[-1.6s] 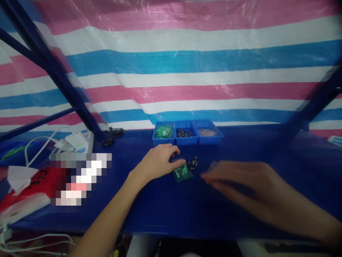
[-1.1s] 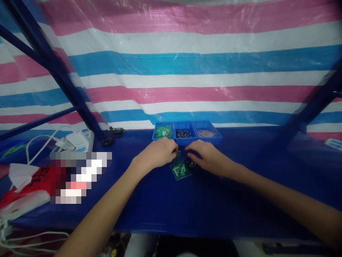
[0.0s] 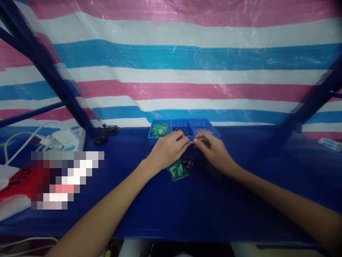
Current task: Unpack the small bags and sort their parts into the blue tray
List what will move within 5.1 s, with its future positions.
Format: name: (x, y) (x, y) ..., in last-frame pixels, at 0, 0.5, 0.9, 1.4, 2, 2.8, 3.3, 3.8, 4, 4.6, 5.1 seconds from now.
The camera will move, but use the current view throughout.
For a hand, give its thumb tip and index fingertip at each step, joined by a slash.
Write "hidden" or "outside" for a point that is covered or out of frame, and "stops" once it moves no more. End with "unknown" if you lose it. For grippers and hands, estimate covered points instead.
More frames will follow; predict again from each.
small clear plastic bag: (192, 141) (189, 141) (191, 141) (192, 139) (198, 131) hidden hidden hidden hidden hidden hidden
tiny bag with black part: hidden hidden hidden hidden hidden hidden (186, 152) (190, 144) (190, 141) (190, 143) (190, 145)
left hand: (188, 145)/(187, 144) (189, 147)/(190, 135) (189, 149)/(193, 137) (188, 145)/(192, 139) (186, 142)/(187, 140) (186, 164)/(183, 159) (184, 154)/(184, 154) (191, 145)/(186, 149) (189, 145)/(190, 140) (190, 148)/(189, 146) (191, 148)/(186, 150)
right hand: (194, 140)/(194, 142) (195, 141)/(193, 144) (195, 139)/(195, 145) (196, 139)/(195, 143) (207, 130)/(201, 130) (190, 155)/(188, 157) (191, 154)/(189, 155) (191, 148)/(191, 152) (192, 146)/(192, 150) (193, 146)/(192, 147) (193, 148)/(190, 147)

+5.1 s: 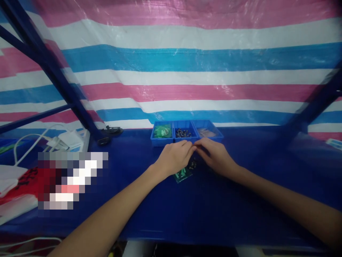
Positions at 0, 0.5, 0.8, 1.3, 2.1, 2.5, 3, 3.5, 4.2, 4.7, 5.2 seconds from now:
left hand: (195, 149)/(190, 151) (193, 145)/(189, 147) (187, 145)/(182, 146) (186, 149)/(184, 150) (186, 150)/(184, 151) (186, 150)/(185, 151) (186, 150)/(184, 152) (191, 153)/(190, 154) (192, 153)/(190, 153) (195, 152)/(190, 152) (195, 147)/(190, 156)
right hand: (197, 149)/(193, 148) (197, 147)/(193, 147) (193, 134)/(189, 133) (195, 160)/(189, 161) (202, 159)/(191, 162) (199, 159)/(192, 162) (198, 156)/(195, 159) (198, 151)/(196, 152) (197, 150)/(197, 152) (197, 147)/(200, 155) (198, 150)/(194, 146)

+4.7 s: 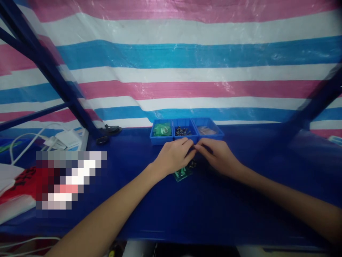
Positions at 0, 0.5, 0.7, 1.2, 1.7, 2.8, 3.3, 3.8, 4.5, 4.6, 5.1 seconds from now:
left hand: (195, 150)/(190, 150) (195, 146)/(190, 155) (196, 144)/(191, 154) (196, 149)/(195, 147) (195, 144)/(192, 150) (195, 144)/(190, 149) (194, 145)/(198, 147) (197, 150)/(194, 151) (197, 145)/(194, 150) (195, 143)/(194, 147) (184, 146)/(187, 145)
right hand: (197, 146)/(200, 153) (198, 149)/(194, 145) (198, 149)/(195, 146) (197, 146)/(200, 151) (198, 148)/(195, 145) (196, 149)/(195, 151) (197, 147)/(198, 152) (199, 144)/(196, 144) (197, 148)/(197, 151) (197, 146)/(197, 149) (188, 127)/(188, 126)

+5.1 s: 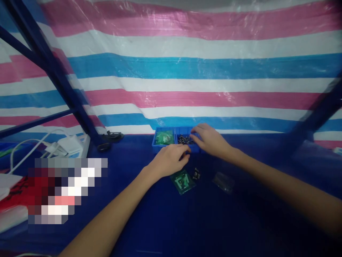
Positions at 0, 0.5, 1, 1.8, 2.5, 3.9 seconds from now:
tiny bag with black part: hidden hidden (195, 169) (197, 160) (198, 157) (200, 154)
left hand: (188, 155)/(191, 154) (203, 182)/(195, 168) (195, 177)/(191, 172) (197, 159)/(196, 161) (196, 161)/(200, 157) (200, 154)/(201, 154)
right hand: (192, 135)/(191, 134) (202, 165)/(199, 166) (200, 171)/(197, 173) (198, 166)/(198, 168) (202, 160)/(201, 164) (201, 158)/(200, 161)

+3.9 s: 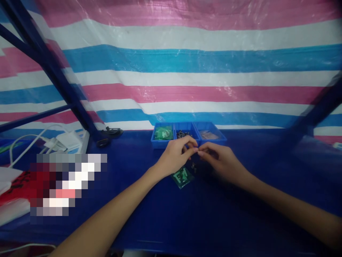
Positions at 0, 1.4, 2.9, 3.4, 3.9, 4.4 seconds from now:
left hand: (198, 149)/(199, 149) (195, 149)/(197, 153) (191, 165)/(190, 165) (197, 153)/(194, 155) (198, 157)/(196, 158) (200, 155)/(195, 157)
right hand: (199, 152)/(198, 155) (202, 150)/(200, 152) (199, 164)/(198, 166) (199, 157)/(198, 159) (199, 152)/(204, 160) (203, 150)/(200, 151)

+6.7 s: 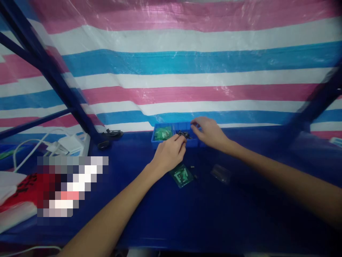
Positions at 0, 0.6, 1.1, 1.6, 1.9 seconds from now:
left hand: (185, 144)/(185, 144) (190, 167)/(190, 164) (196, 161)/(193, 160) (195, 152)/(195, 153) (197, 156)/(194, 156)
right hand: (193, 125)/(191, 125) (199, 162)/(196, 163) (200, 160)/(197, 162) (202, 153)/(200, 155) (202, 151)/(201, 153)

